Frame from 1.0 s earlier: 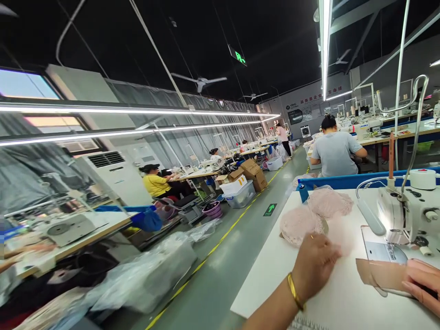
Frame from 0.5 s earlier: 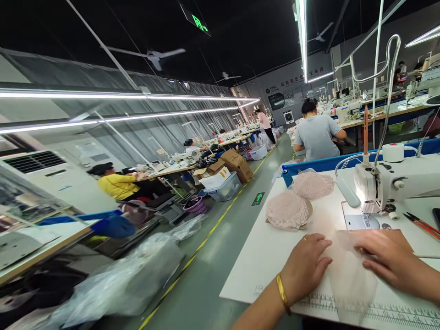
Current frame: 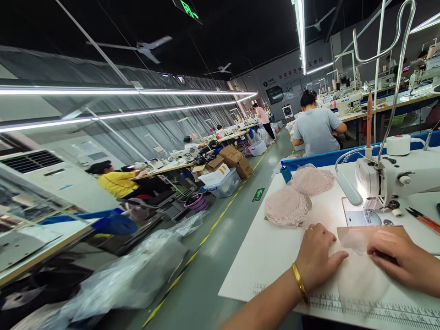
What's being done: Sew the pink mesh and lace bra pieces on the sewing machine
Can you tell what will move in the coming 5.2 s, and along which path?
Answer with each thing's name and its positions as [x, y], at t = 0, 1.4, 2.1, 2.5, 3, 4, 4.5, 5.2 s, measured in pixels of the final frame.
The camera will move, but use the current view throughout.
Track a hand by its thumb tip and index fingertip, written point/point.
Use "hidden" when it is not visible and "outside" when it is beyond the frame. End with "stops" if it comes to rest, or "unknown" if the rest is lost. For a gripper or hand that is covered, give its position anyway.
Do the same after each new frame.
sheer pink mesh piece: [354, 270] [313, 220] [313, 220] [313, 220] [319, 219] [311, 222] stops
pink mesh piece with seam strip: [364, 247] [364, 235] [364, 235] [366, 233] [372, 255] [379, 270] [377, 259] [366, 242]
left hand: [345, 256]/[337, 245] [347, 225]/[351, 229] [350, 226]/[352, 227] [351, 224]/[347, 232] [310, 236]/[314, 238] [378, 269]/[372, 271] [378, 259]/[363, 256] [369, 236]/[373, 246]
right hand: [369, 254]/[377, 262] [378, 232]/[379, 239] [376, 229]/[373, 232] [380, 217]/[377, 228] [387, 254]/[383, 259] [388, 257]/[383, 252] [385, 249]/[379, 245] [364, 232]/[366, 239]

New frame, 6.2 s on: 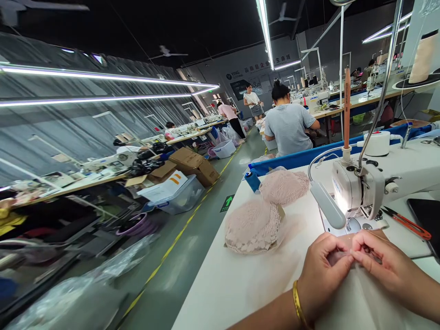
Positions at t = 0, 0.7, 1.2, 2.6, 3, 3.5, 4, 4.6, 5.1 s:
pink mesh piece with seam strip: [355, 262] [355, 262] [355, 263] [356, 256] [356, 252] [357, 250] [358, 246] [359, 246] [356, 251]
left hand: [351, 258]/[349, 261] [352, 261]/[344, 261] [354, 261]/[344, 260] [348, 257]/[342, 263] [351, 255]/[355, 260] [353, 255]/[355, 257] [359, 260]/[354, 245] [361, 260]/[354, 243] [356, 296]/[354, 271]
right hand: [352, 248]/[357, 262] [353, 251]/[360, 265] [354, 252]/[360, 266] [353, 245]/[362, 259] [353, 237]/[360, 247] [362, 244]/[351, 250] [367, 238]/[353, 236] [366, 235]/[353, 231] [378, 289]/[366, 269]

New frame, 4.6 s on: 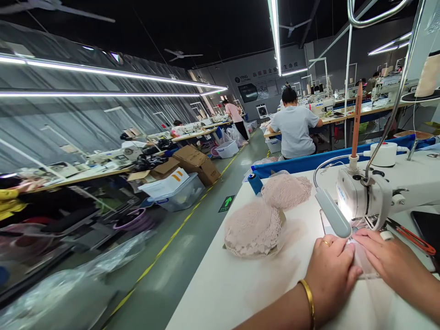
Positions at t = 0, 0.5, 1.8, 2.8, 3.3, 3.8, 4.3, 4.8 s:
pink mesh piece with seam strip: [361, 257] [358, 263] [362, 246] [365, 258] [362, 267] [361, 260] [362, 259] [356, 245]
left hand: [363, 272]/[356, 254] [357, 310]/[356, 283] [348, 246]/[352, 250] [360, 265]/[357, 271] [358, 289]/[361, 292] [356, 269]/[357, 270] [357, 264]/[358, 269] [341, 249]/[353, 251]
right hand: [369, 246]/[355, 241] [380, 305]/[368, 282] [371, 247]/[357, 245] [373, 261]/[365, 267] [376, 280]/[372, 286] [377, 264]/[361, 265] [379, 259]/[362, 257] [366, 244]/[357, 250]

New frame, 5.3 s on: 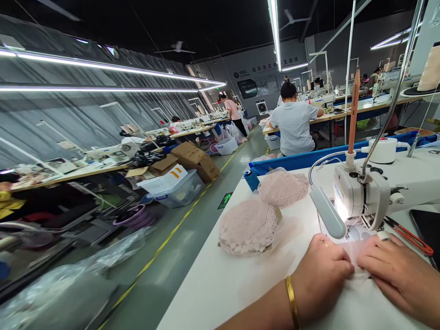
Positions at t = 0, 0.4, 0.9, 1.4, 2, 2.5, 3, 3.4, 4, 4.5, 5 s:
pink mesh piece with seam strip: [355, 259] [354, 258] [354, 250] [354, 252] [350, 243] [349, 251] [354, 259] [356, 260] [356, 254] [358, 250] [354, 245]
left hand: [345, 274]/[354, 278] [346, 275]/[352, 278] [346, 261]/[350, 263] [346, 264]/[348, 265] [344, 246]/[344, 251] [367, 283]/[341, 254] [344, 270]/[345, 277] [353, 276]/[351, 276] [352, 269]/[351, 267] [362, 289]/[356, 251] [355, 253]/[350, 245]
right hand: [372, 270]/[361, 275] [376, 267]/[363, 271] [373, 254]/[355, 252] [371, 258]/[354, 258] [371, 248]/[352, 242] [374, 254]/[352, 245] [374, 260]/[355, 261] [376, 262]/[353, 262] [375, 258]/[351, 252] [365, 256]/[359, 258] [362, 253]/[355, 257]

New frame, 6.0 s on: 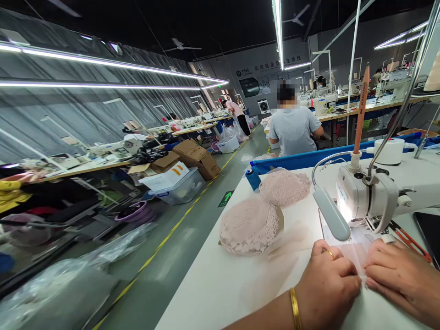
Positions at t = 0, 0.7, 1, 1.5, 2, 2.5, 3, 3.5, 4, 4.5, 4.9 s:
sheer pink mesh piece: [287, 248] [287, 248] [287, 248] [287, 248] [287, 248] [287, 248] [279, 248] [305, 238] [341, 285] [355, 314] [352, 302]
pink mesh piece with seam strip: [357, 262] [354, 252] [353, 246] [353, 240] [353, 242] [349, 236] [339, 269] [341, 290] [365, 289] [358, 279] [349, 265]
left hand: [358, 287]/[360, 289] [350, 266]/[351, 271] [347, 259]/[350, 261] [343, 249]/[347, 254] [345, 258]/[350, 260] [343, 250]/[343, 238] [313, 265]/[310, 258] [295, 249]/[308, 242] [326, 257]/[335, 258] [349, 296]/[331, 293] [332, 259]/[330, 254]
right hand: [365, 280]/[372, 290] [369, 264]/[354, 263] [369, 259]/[354, 258] [365, 254]/[354, 259] [368, 256]/[355, 258] [365, 247]/[349, 236] [350, 269]/[331, 251] [344, 293]/[327, 292] [388, 320]/[374, 318] [364, 293]/[375, 309] [362, 278]/[365, 286]

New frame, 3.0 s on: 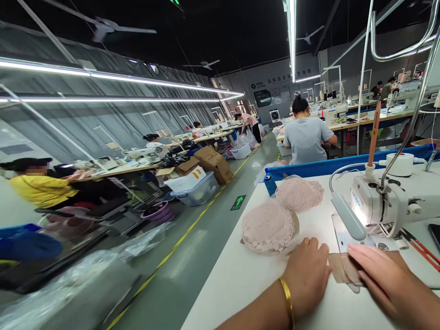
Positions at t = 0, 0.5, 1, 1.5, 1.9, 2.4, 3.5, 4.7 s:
sheer pink mesh piece: [299, 245] [325, 234] [358, 273] [368, 301] [365, 293] [368, 291] [371, 291] [373, 289]
pink mesh piece with seam strip: [353, 270] [355, 288] [379, 290] [372, 280] [363, 267] [366, 262] stops
left hand: [328, 266]/[325, 259] [312, 248]/[323, 243] [341, 257]/[349, 259] [363, 295]/[346, 292] [346, 261]/[344, 256] [360, 266]/[356, 265] [369, 269]/[365, 283] [373, 269]/[370, 267]
right hand: [364, 271]/[345, 253] [358, 291]/[343, 289] [401, 319]/[388, 317] [378, 293]/[389, 310] [376, 279]/[379, 288] [371, 268]/[365, 259] [370, 267]/[368, 270] [373, 262]/[373, 274]

